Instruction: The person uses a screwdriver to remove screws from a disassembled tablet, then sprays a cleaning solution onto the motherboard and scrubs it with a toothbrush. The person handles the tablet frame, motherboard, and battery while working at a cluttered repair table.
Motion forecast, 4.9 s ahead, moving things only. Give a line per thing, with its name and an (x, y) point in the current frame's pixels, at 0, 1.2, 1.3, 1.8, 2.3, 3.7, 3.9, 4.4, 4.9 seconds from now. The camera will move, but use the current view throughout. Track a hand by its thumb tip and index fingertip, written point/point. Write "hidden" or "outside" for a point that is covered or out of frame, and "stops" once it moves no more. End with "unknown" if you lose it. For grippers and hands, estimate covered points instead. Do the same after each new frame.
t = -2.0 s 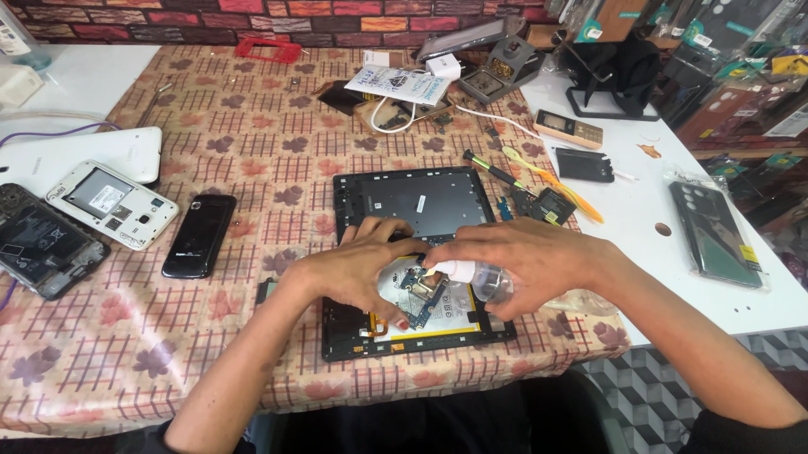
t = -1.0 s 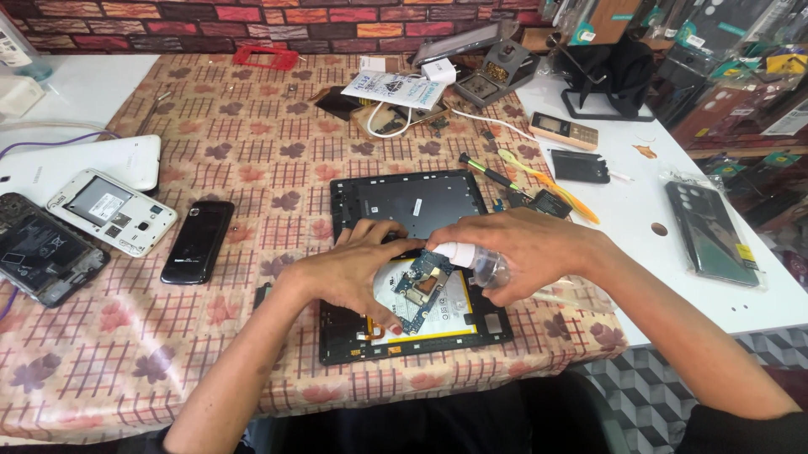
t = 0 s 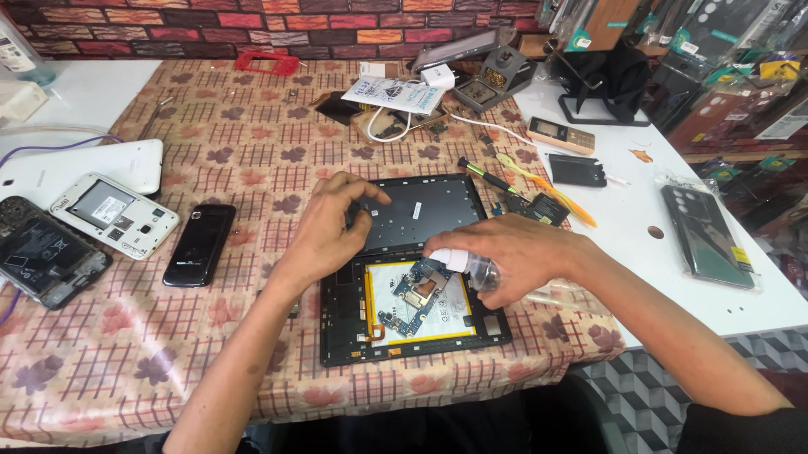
clear spray bottle with white nozzle: (508, 277) (518, 271) (524, 265) (554, 259) (515, 271) (549, 222) (570, 205) (547, 229) (517, 262)
right hand: (490, 301)/(428, 250) (499, 300)/(433, 247) (499, 296)/(435, 233) (535, 278)/(471, 217) (477, 297)/(429, 245) (508, 215)/(511, 129) (540, 191)/(569, 96) (498, 227)/(494, 147) (476, 282)/(433, 233)

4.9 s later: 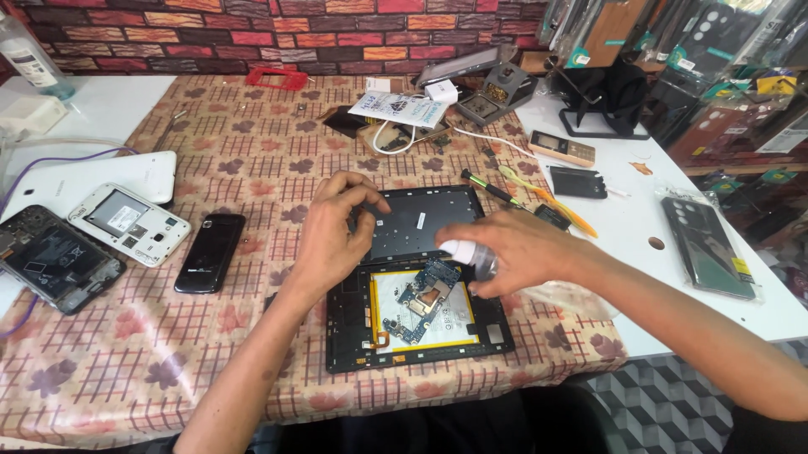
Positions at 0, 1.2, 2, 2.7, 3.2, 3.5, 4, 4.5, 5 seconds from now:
clear spray bottle with white nozzle: (520, 271) (529, 268) (530, 278) (534, 267) (532, 258) (549, 271) (536, 261) (528, 253) (527, 254)
left hand: (363, 216)/(380, 210) (362, 212)/(379, 208) (360, 207)/(376, 206) (536, 304)/(486, 213) (557, 283)/(517, 225) (562, 300)/(532, 211) (557, 295)/(524, 222) (551, 286)/(521, 225) (548, 286)/(518, 227)
right hand: (480, 291)/(439, 243) (480, 286)/(445, 231) (475, 287)/(443, 234) (530, 243)/(502, 185) (518, 230)/(509, 181) (561, 248)/(513, 185) (550, 223)/(518, 150) (523, 213)/(526, 121) (521, 216)/(503, 139)

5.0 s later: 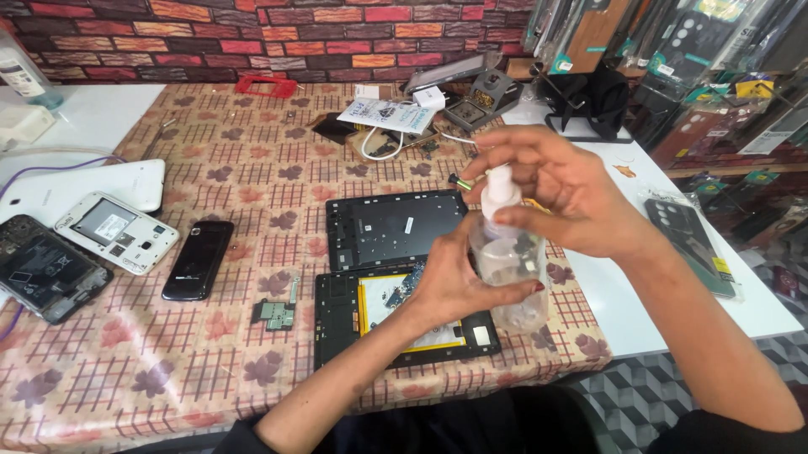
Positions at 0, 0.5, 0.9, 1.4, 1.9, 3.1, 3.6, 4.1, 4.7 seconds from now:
left hand: (532, 289)/(503, 232) (535, 295)/(507, 238) (536, 294)/(504, 235) (534, 298)/(506, 229) (531, 296)/(505, 231) (525, 284)/(489, 215) (529, 291)/(494, 218) (519, 290)/(487, 207) (367, 232)/(363, 187)
right hand: (502, 220)/(484, 145) (506, 216)/(498, 174) (501, 219)/(498, 166) (528, 224)/(517, 178) (502, 235)/(501, 176) (546, 201)/(532, 141) (592, 179)/(576, 113) (481, 285)/(452, 178) (467, 288)/(417, 210)

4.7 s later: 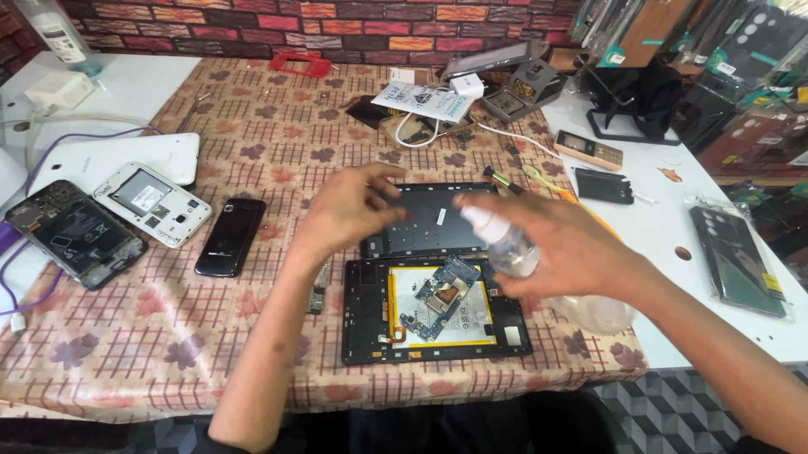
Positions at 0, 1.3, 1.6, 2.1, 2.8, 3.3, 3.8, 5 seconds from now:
clear spray bottle with white nozzle: (545, 269) (543, 283) (547, 282) (551, 286) (554, 280) (544, 289) (539, 288) (530, 289)
left hand: (404, 218)/(402, 172) (371, 172)/(371, 153) (368, 173)/(368, 152) (365, 172)/(367, 150) (396, 186)/(405, 173) (478, 269)/(463, 251) (477, 250)/(457, 256) (434, 252)/(438, 212)
right hand: (504, 283)/(459, 199) (513, 297)/(462, 230) (524, 296)/(471, 230) (524, 304)/(472, 239) (520, 304)/(470, 234) (521, 313)/(477, 200) (510, 306)/(478, 202) (498, 305)/(458, 239)

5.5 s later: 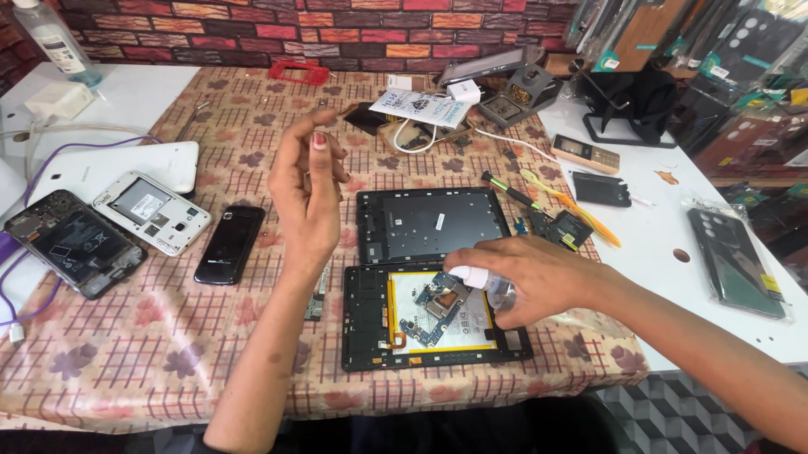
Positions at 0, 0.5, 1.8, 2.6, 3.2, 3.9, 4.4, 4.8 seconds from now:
clear spray bottle with white nozzle: (520, 296) (519, 296) (532, 281) (524, 287) (526, 279) (525, 278) (525, 287) (534, 278)
left hand: (320, 137)/(331, 115) (334, 145)/(336, 120) (358, 160)/(369, 146) (390, 181)/(405, 171) (448, 251)/(454, 215) (458, 264)/(462, 246) (458, 249)/(451, 247) (457, 259)/(455, 251)
right hand: (506, 320)/(445, 264) (507, 317)/(452, 271) (505, 301)/(464, 240) (502, 303)/(460, 254) (499, 297)/(470, 207) (491, 297)/(464, 192) (498, 305)/(458, 210) (507, 299)/(464, 205)

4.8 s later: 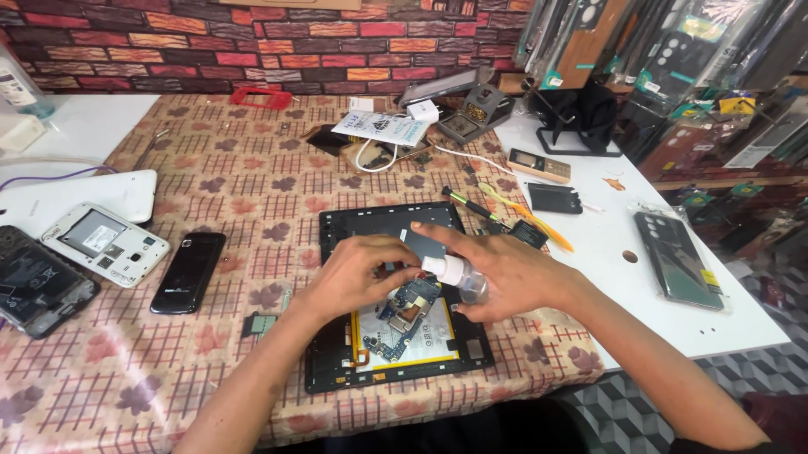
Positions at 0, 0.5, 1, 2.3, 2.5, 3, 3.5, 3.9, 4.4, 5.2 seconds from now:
left hand: (417, 276)/(416, 268) (397, 257)/(397, 232) (361, 208)/(363, 199) (388, 249)/(378, 237) (358, 214)/(353, 208) (351, 208)/(346, 202) (352, 213)/(348, 206) (349, 212)/(347, 204) (354, 214)/(352, 206) (429, 279)/(426, 265)
right hand: (467, 311)/(421, 223) (466, 311)/(417, 256) (460, 307)/(414, 256) (449, 312)/(412, 255) (452, 295)/(408, 253) (458, 313)/(420, 281) (458, 295)/(422, 263) (459, 303)/(423, 273) (452, 305)/(415, 278) (463, 306)/(427, 241)

